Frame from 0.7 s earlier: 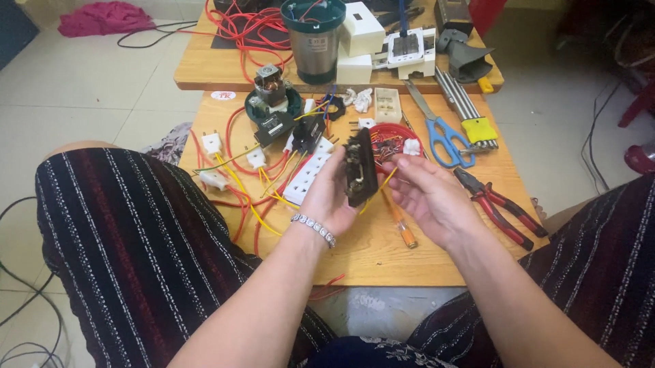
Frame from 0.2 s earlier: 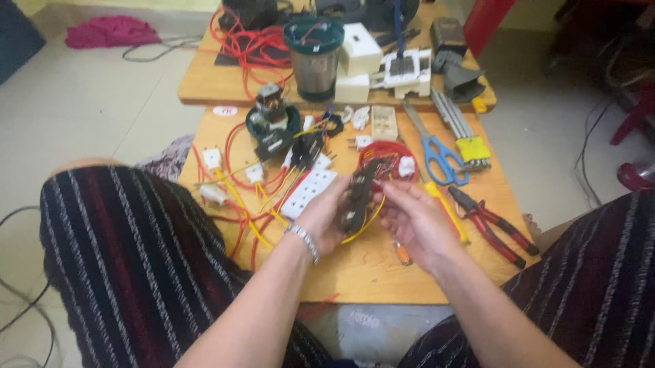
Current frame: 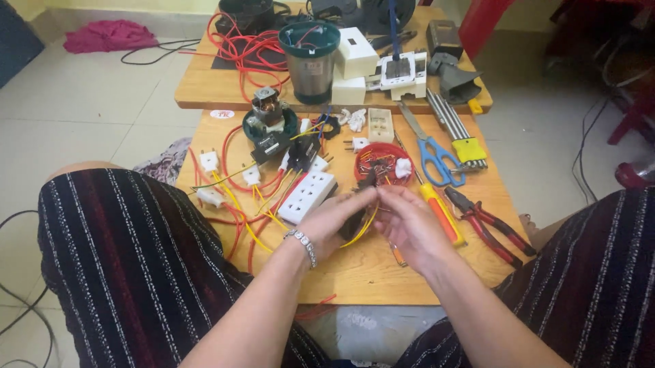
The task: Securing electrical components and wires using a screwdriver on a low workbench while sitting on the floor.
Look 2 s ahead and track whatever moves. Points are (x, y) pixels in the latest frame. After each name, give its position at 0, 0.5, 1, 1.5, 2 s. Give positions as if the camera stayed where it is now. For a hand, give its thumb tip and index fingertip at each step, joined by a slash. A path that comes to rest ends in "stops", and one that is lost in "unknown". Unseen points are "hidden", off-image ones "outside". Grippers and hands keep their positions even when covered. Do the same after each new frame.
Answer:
black socket block: (358, 210) (360, 203) (355, 198) stops
left hand: (375, 188)/(371, 199) (372, 216)/(355, 199) (353, 201)/(351, 186) (354, 203)/(352, 187) (353, 210)/(354, 193)
right hand: (377, 190)/(379, 188) (378, 194)/(381, 190) (378, 191)/(381, 192) (373, 195)/(374, 201) (376, 197)/(378, 202)

